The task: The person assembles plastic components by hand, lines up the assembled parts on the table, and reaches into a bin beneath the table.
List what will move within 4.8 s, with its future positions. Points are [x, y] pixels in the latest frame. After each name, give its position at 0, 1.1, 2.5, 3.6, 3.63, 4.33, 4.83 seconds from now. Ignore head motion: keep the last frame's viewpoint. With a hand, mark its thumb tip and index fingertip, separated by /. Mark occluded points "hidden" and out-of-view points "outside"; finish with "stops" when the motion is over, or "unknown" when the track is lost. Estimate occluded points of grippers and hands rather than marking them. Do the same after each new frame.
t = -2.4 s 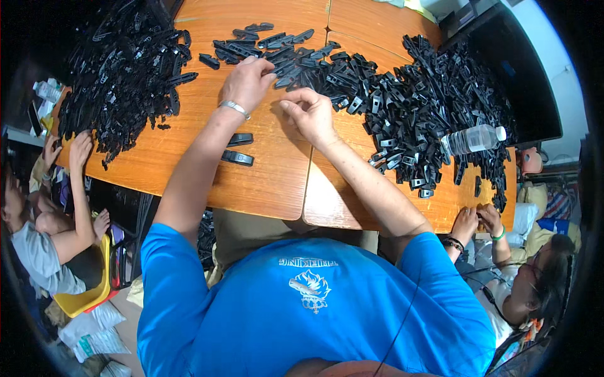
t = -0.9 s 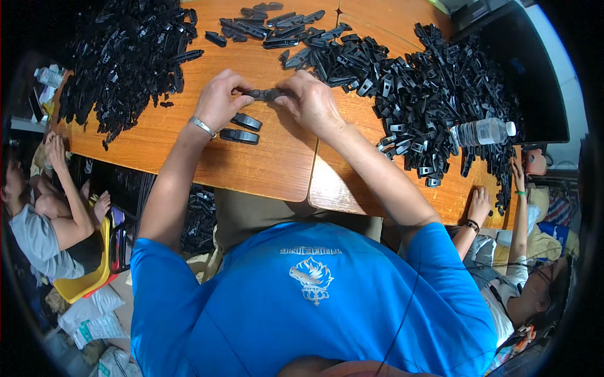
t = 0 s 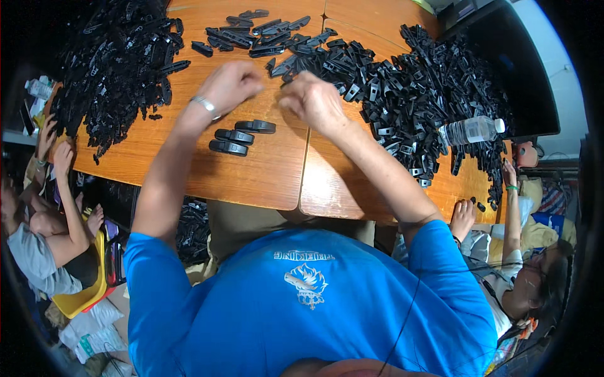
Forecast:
black plastic clip: hidden [256, 92] [255, 99] [259, 120] stops
black plastic clip: hidden hidden hidden [257, 63] [256, 68] [249, 82] [247, 85]
left hand: [261, 98]/[258, 88] [250, 99]/[247, 91] [246, 105]/[245, 98] [244, 64]/[243, 62] [241, 67]/[241, 65] [241, 88]/[238, 80] [239, 93]/[237, 84]
right hand: [283, 105]/[285, 96] [290, 92]/[286, 87] [278, 103]/[278, 89] [269, 97]/[268, 93] [270, 98]/[269, 93] [269, 76]/[268, 64] [272, 86]/[263, 74]

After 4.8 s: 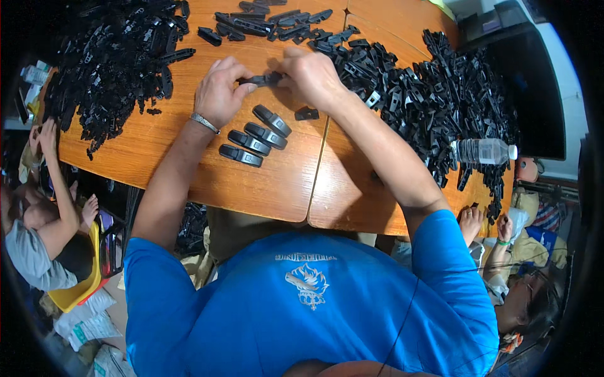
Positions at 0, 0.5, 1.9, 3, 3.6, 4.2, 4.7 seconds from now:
black plastic clip: [272, 121] [272, 121] [272, 121] [275, 144] [250, 154] stops
black plastic clip: [259, 80] [259, 81] [275, 108] [277, 131] [253, 138] stops
black plastic clip: hidden hidden [281, 42] [272, 72] [264, 85] [257, 107] [253, 104]
small black plastic lever: [307, 114] [307, 114] hidden [321, 124] [322, 124] [275, 104] hidden
left hand: [249, 88]/[247, 78] [248, 85]/[245, 76] [272, 47]/[271, 39] [277, 132]/[276, 126] [256, 85]/[261, 74] [250, 115]/[247, 103] [249, 108]/[243, 100]
right hand: [286, 83]/[278, 69] [278, 86]/[277, 71] [308, 122]/[306, 106] [322, 131]/[324, 122] [325, 133]/[325, 117] [281, 111]/[278, 99] [266, 110]/[268, 97]

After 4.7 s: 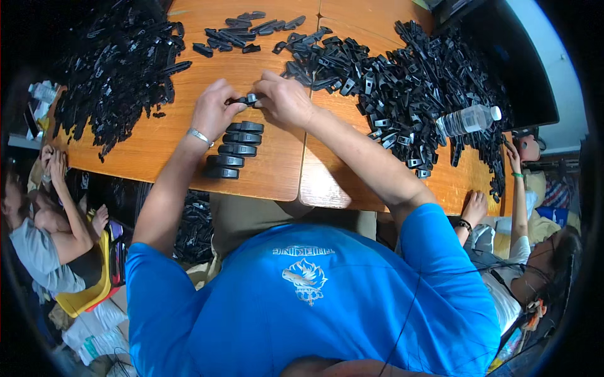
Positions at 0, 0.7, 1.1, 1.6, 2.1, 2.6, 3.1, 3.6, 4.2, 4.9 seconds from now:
black plastic clip: [243, 100] [248, 100] [246, 98] [258, 113] stops
black plastic clip: hidden hidden hidden hidden [292, 69] [253, 72] [249, 84] [251, 82] [249, 80] [253, 101]
left hand: [241, 105]/[235, 99] [243, 105]/[238, 99] [245, 105]/[240, 101] [243, 109]/[248, 102] [281, 71]/[298, 52] [248, 78]/[248, 66] [245, 89]/[242, 79] [247, 90]/[242, 83] [252, 90]/[246, 86] [232, 47]/[235, 39]
right hand: [256, 105]/[257, 95] [269, 100]/[274, 89] [252, 105]/[258, 94] [302, 84]/[305, 71] [299, 75]/[304, 62] [294, 83]/[280, 72] [279, 90]/[281, 79] [275, 83]/[274, 73] [265, 85]/[261, 77] [252, 54]/[250, 51]

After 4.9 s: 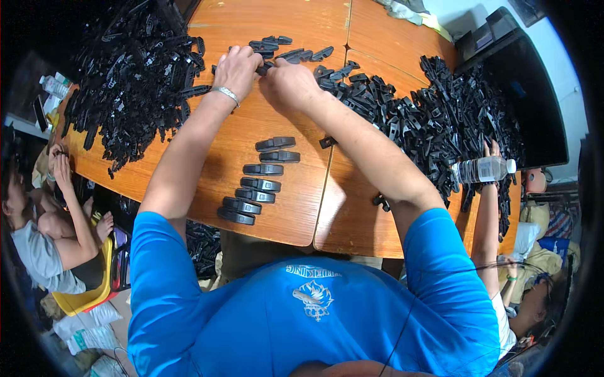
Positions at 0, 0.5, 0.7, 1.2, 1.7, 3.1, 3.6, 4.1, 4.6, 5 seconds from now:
black plastic clip: [263, 69] [265, 81] [265, 99] [275, 104] [270, 109] [272, 134] stops
black plastic clip: hidden hidden hidden hidden hidden hidden [269, 102] [256, 104] [254, 105] [260, 104]
left hand: [254, 74]/[257, 65] [260, 80]/[261, 63] [263, 95]/[267, 76] [271, 100]/[265, 88] [265, 117]/[264, 107] [234, 86]/[229, 79] [262, 113]/[258, 105] [252, 111]/[246, 105] [253, 111]/[247, 104] [258, 114]/[252, 109]
right hand: [275, 85]/[273, 80] [288, 108]/[287, 99] [296, 114]/[295, 105] [300, 116]/[301, 108] [292, 110]/[289, 98] [305, 80]/[301, 75] [297, 104]/[294, 100] [277, 103]/[273, 90] [266, 106]/[262, 96] [266, 107]/[267, 99]

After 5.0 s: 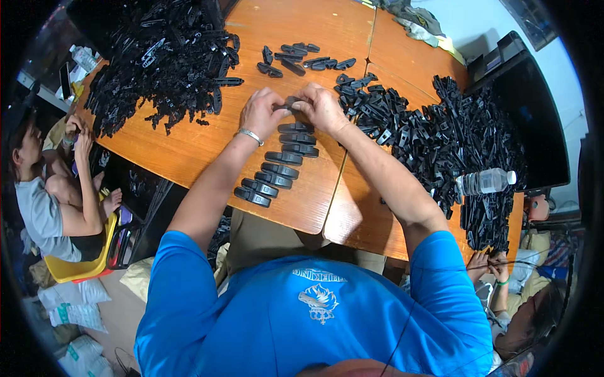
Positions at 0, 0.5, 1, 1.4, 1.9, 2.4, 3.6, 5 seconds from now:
black plastic clip: [290, 103] [295, 107] [294, 105] [301, 116] hidden hidden hidden hidden
black plastic clip: hidden hidden hidden hidden hidden hidden [284, 154] [306, 179]
left hand: [287, 112]/[282, 107] [288, 112]/[285, 106] [290, 110]/[286, 104] [297, 138]/[291, 101] [233, 206]/[224, 178] [244, 135]/[242, 116] [285, 123]/[284, 107] [297, 185]/[304, 167]
right hand: [295, 106]/[297, 99] [310, 110]/[311, 99] [303, 109]/[301, 100] [309, 123]/[307, 114] [235, 176]/[230, 157] [326, 158]/[321, 147] [341, 186]/[337, 176] [335, 199]/[333, 184]

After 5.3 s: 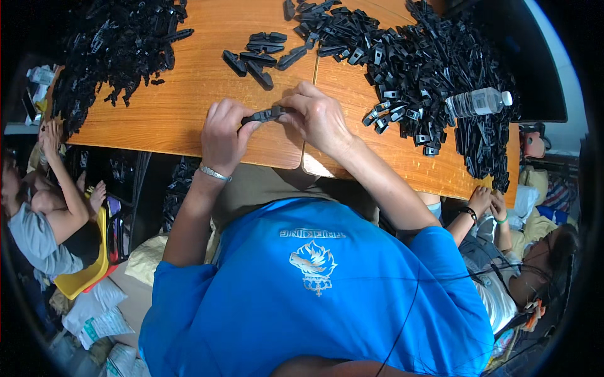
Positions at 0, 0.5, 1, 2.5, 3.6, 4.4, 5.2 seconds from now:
black plastic clip: [262, 116] [266, 118] [278, 128] stops
black plastic clip: [260, 75] [260, 75] [266, 85] [263, 101] [276, 114] stops
black plastic clip: [292, 57] [292, 57] [292, 57] [292, 57] [296, 53] [280, 79] [277, 91]
left hand: [254, 124]/[249, 113] [256, 121]/[253, 113] [260, 84]/[257, 78] [257, 107]/[253, 98] [290, 65]/[283, 57] [271, 80]/[285, 69] [269, 99]/[267, 87]
right hand: [285, 119]/[284, 105] [281, 119]/[280, 108] [346, 66]/[342, 62] [291, 105]/[288, 91] [352, 61]/[356, 59] [324, 87]/[330, 75] [298, 97]/[295, 83]

